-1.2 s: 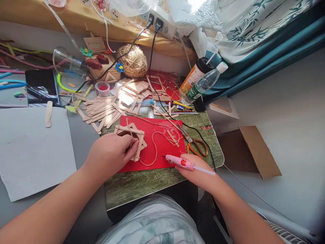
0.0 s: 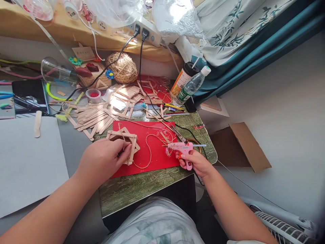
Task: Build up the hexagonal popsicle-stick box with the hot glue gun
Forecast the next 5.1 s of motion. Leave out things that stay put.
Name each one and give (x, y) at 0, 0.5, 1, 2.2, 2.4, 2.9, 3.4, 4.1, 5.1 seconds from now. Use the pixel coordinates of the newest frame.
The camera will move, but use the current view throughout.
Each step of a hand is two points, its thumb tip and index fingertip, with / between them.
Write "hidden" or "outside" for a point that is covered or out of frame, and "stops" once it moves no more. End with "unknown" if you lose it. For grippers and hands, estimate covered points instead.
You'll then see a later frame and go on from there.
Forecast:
pink hot glue gun: (184, 149) (183, 152) (179, 153) (176, 158) (177, 158) (179, 157) (178, 157) (195, 129) (189, 129)
left hand: (128, 147)/(119, 156) (128, 147)/(118, 156) (128, 147)/(118, 156) (128, 148)/(119, 156) (128, 147)/(120, 155) (128, 147)/(120, 155) (128, 147)/(120, 156) (128, 147)/(119, 156) (132, 152)/(137, 150)
right hand: (180, 155)/(177, 155) (177, 161)/(178, 163) (175, 161)/(175, 161) (173, 166)/(162, 155) (173, 165)/(162, 154) (176, 161)/(165, 153) (175, 161)/(164, 154) (189, 133)/(189, 135) (154, 154)/(148, 150)

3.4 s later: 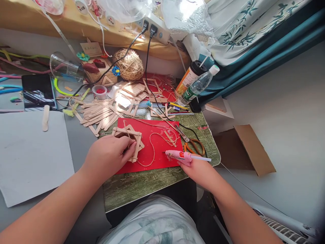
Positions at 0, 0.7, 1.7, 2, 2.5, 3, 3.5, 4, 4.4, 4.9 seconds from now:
pink hot glue gun: (183, 157) (200, 129) (194, 129) stops
piece of jute twine: (151, 140) (151, 140) (151, 140) (151, 140) (152, 135) (151, 135) (151, 135) (154, 134) stops
left hand: (133, 145)/(124, 153) (133, 145)/(124, 152) (137, 149)/(142, 148) (135, 147)/(141, 138) (133, 147)/(140, 142) (133, 148)/(142, 144) (135, 147)/(141, 144) (132, 140)/(124, 120) (133, 142)/(126, 123) (134, 144)/(127, 124)
right hand: (179, 161)/(168, 153) (194, 133)/(193, 135) (158, 152)/(153, 148) (144, 154)/(141, 147) (144, 148)/(140, 146) (146, 152)/(139, 149) (146, 153)/(139, 151) (145, 153)/(137, 148) (143, 152)/(139, 151) (140, 148)/(147, 143)

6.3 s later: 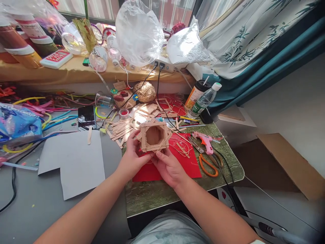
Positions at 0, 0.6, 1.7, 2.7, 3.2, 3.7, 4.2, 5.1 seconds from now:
hexagonal popsicle-stick box: (154, 136) (153, 138) (155, 140) (155, 147) (154, 148) (151, 146) (152, 149) (141, 132)
piece of jute twine: (175, 144) (175, 144) (177, 145) (179, 146) (178, 170) (171, 169) (172, 169) (165, 146)
left hand: (154, 152)/(140, 131) (153, 151)/(140, 131) (156, 155)/(140, 132) (153, 165)/(157, 147) (152, 168)/(157, 150) (140, 163)/(153, 144) (140, 167)/(154, 149) (136, 142)/(143, 133)
right hand: (156, 152)/(158, 140) (154, 154)/(159, 141) (158, 149)/(159, 141) (183, 145)/(180, 145) (178, 146)/(177, 145) (172, 147)/(171, 145) (174, 150)/(173, 148) (151, 160)/(144, 145)

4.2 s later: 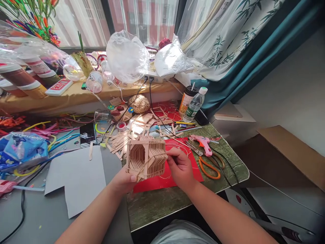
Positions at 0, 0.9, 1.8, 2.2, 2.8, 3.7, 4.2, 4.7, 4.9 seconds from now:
hexagonal popsicle-stick box: (146, 158) (136, 143) (136, 145) (137, 146) (141, 146) (139, 149) (142, 162) (151, 164) (147, 160)
piece of jute twine: (167, 176) (161, 153) (162, 147) (162, 148) (164, 148) (165, 147) (167, 177) (178, 173) (175, 166)
left hand: (136, 177)/(149, 158) (131, 153)/(138, 144) (144, 156)/(134, 146) (144, 156)/(136, 147) (146, 159)/(140, 149) (145, 166)/(147, 155) (145, 183)/(148, 171) (151, 182)/(149, 166) (148, 180)/(150, 171)
right hand: (167, 157)/(165, 155) (149, 169)/(141, 155) (148, 161)/(145, 165) (149, 158)/(144, 159) (151, 157)/(145, 157) (151, 167)/(143, 163) (169, 187)/(169, 185) (179, 174)/(181, 178) (172, 170)/(177, 165)

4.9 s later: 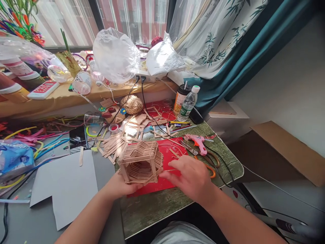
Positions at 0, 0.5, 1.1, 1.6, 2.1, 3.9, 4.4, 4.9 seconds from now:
hexagonal popsicle-stick box: (141, 163) (145, 159) (141, 152) (140, 153) (135, 148) (114, 145) stops
piece of jute twine: (168, 170) (166, 159) (164, 156) (168, 159) (164, 167) (126, 207) (125, 209) (128, 209)
left hand: (142, 185)/(144, 174) (144, 176)/(145, 157) (142, 166)/(139, 151) (143, 166)/(133, 146) (138, 162)/(133, 145) (124, 155)/(110, 144) (123, 154)/(106, 144) (123, 154)/(108, 144)
right hand: (164, 174)/(169, 169) (167, 162)/(163, 160) (166, 159)/(162, 156) (171, 162)/(168, 160) (167, 168)/(167, 171) (128, 216)/(130, 222) (128, 216)/(130, 223) (130, 215)/(134, 222)

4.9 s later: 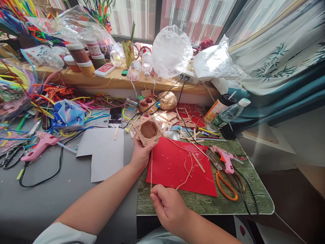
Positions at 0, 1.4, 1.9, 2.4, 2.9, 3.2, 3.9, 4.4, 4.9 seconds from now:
hexagonal popsicle-stick box: (148, 130) (163, 140) (164, 140) (164, 140) (159, 135) (160, 137) (169, 145) (169, 145) (160, 137)
piece of jute twine: (151, 190) (192, 145) (191, 144) (194, 140) (190, 144) (181, 154) (179, 164) (181, 165) (179, 155)
left hand: (156, 141)/(143, 128) (167, 154)/(156, 135) (168, 154)/(155, 134) (168, 153)/(160, 137) (164, 147)/(157, 134) (165, 149)/(156, 134) (171, 160)/(163, 139) (172, 160)/(161, 138) (166, 151)/(157, 135)
right hand: (153, 195)/(155, 203) (194, 138)/(197, 146) (193, 135)/(195, 142) (191, 138)/(195, 137) (191, 144)/(189, 143) (180, 160)/(180, 155) (176, 151)/(181, 138) (181, 148)/(181, 138) (184, 155)/(183, 148)

